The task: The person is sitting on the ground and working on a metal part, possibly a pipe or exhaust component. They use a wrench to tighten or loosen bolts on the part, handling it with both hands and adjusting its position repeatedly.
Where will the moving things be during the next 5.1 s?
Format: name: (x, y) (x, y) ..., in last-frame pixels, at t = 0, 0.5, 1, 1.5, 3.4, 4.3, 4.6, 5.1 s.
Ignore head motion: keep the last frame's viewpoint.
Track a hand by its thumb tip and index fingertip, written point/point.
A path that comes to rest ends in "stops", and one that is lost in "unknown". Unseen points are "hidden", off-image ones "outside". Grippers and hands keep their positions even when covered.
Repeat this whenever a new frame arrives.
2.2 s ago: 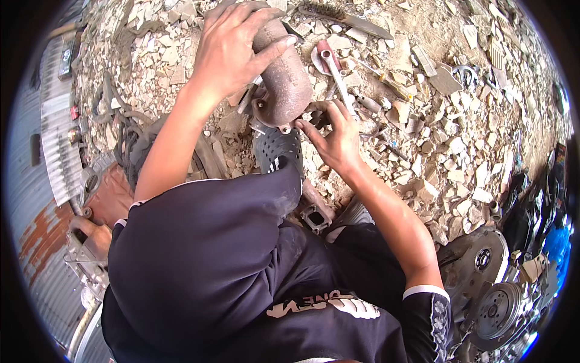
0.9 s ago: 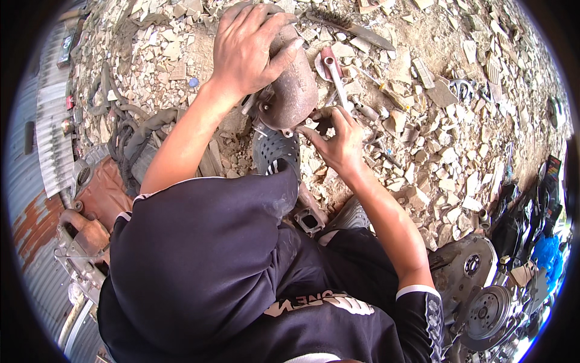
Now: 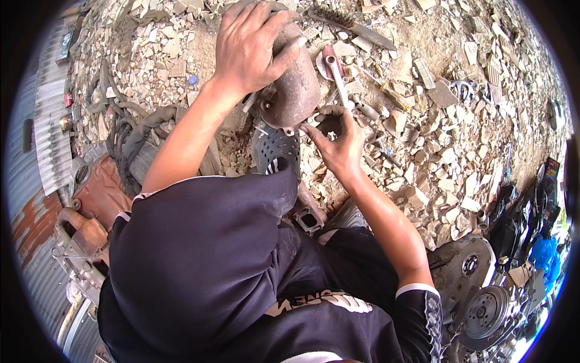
rusty curved exhaust pipe: (295, 76) (294, 77) (296, 77) (295, 78) (288, 58) (295, 54) (294, 55) (304, 60)
left hand: (305, 42)/(298, 16) (304, 41)/(297, 15) (303, 41)/(295, 13) (302, 41)/(293, 13) (249, 12)/(262, 9) (251, 88)/(273, 90) (243, 81)/(266, 85) (250, 82)/(272, 88)
right hand: (310, 124)/(319, 116) (304, 125)/(322, 120) (302, 127)/(318, 119) (306, 125)/(317, 120) (267, 107)/(320, 56) (278, 95)/(323, 51) (276, 95)/(321, 51) (281, 99)/(326, 60)

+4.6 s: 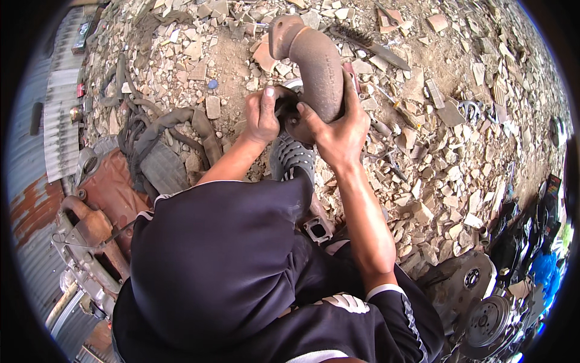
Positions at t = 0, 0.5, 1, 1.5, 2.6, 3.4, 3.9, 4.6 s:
rusty curved exhaust pipe: (319, 71) (323, 72) (314, 72) (330, 67) (429, 97) (445, 120) (416, 132) (416, 132)
turbocharger housing: (288, 100) (293, 101) (288, 110) (292, 104) (314, 115) stops
left hand: (271, 90)/(290, 96) (276, 92)/(296, 100) (272, 92)/(293, 105) (286, 89)/(283, 101) (284, 84)/(293, 108) (281, 86)/(293, 106) (282, 85)/(294, 106) (291, 89)/(301, 103)
right hand: (302, 107)/(346, 69) (306, 112)/(349, 78) (301, 119)/(347, 77) (305, 103)/(346, 55) (405, 127)/(445, 91) (433, 125)/(452, 116) (380, 149)/(390, 148) (402, 138)/(408, 127)

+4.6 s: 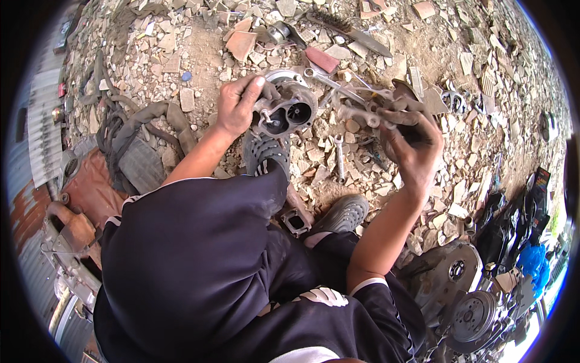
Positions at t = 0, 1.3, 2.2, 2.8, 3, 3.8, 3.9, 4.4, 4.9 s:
rusty curved exhaust pipe: (408, 100) (408, 100) (408, 100) (408, 100) (408, 100) (399, 111) (400, 111) (414, 121) (373, 141)
thin metal gasket: (361, 114) (287, 125) (286, 117) stops
left hand: (259, 78)/(272, 92) (263, 124)/(260, 112) (270, 140)/(272, 112) (271, 139)/(272, 102) (272, 138)/(275, 101) (263, 127)/(273, 94) (263, 126)/(273, 93) (262, 110)/(273, 92) (268, 109)/(275, 92)
right hand: (379, 127)/(386, 115) (312, 132)/(315, 116) (309, 127)/(319, 112) (302, 127)/(315, 107) (303, 128)/(316, 107) (379, 113)/(411, 117) (382, 115)/(410, 118) (407, 126)/(408, 113) (417, 156)/(375, 98)

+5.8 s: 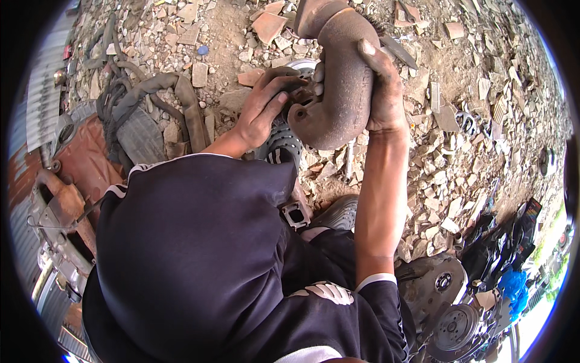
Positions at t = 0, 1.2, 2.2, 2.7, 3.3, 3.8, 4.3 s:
rusty curved exhaust pipe: (345, 80) (345, 90) (336, 74) (321, 75) (376, 69) (366, 90) (350, 90)
turbocharger housing: (300, 86) (291, 89) (272, 94) (267, 89) (279, 83) (287, 78) (287, 78)
left hand: (283, 92)/(301, 83) (298, 148)/(298, 80) (289, 142)/(288, 71) (284, 130)/(292, 75) (268, 117)/(271, 72) (278, 55)/(274, 29) (343, 88)/(375, 69)
right hand: (364, 41)/(321, 53) (351, 72)/(330, 60) (310, 79)/(339, 53) (409, 70)/(491, 75) (313, 72)/(379, 29) (367, 96)/(412, 67) (402, 174)/(407, 160)

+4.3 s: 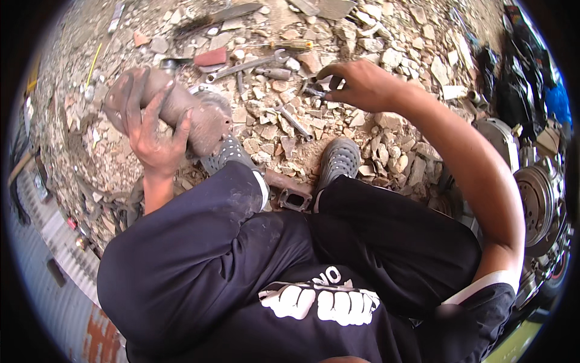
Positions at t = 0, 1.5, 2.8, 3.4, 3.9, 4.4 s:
small bolt: hidden hidden (245, 115) (232, 139) stops
left hand: (181, 106)/(168, 81) (175, 116)/(170, 91) (152, 81)/(119, 67) (145, 83)/(123, 75) stops
right hand: (325, 95)/(323, 78) (332, 92)/(321, 90) (247, 122)/(244, 114) (235, 141)/(235, 132) (234, 145)/(233, 133) (230, 141)/(237, 133)

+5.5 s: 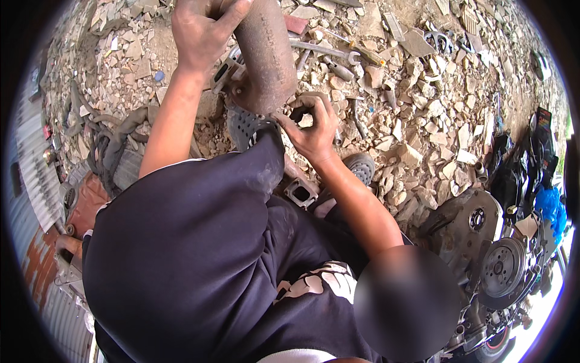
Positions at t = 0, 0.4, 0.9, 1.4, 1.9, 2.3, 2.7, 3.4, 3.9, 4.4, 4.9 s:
small bolt: (279, 112) (282, 108) (277, 114) (271, 123) (277, 112) (276, 107) (274, 105) (273, 106) (282, 106) (281, 107) hidden
right hand: (278, 111)/(295, 105) (275, 113)/(294, 104) (271, 116)/(292, 104) (270, 126)/(286, 114) (276, 117)/(285, 105) (276, 110)/(284, 104) (271, 110)/(283, 105) (271, 108)/(283, 103) (278, 108)/(290, 104) (278, 110)/(289, 104) (353, 104)/(358, 84)

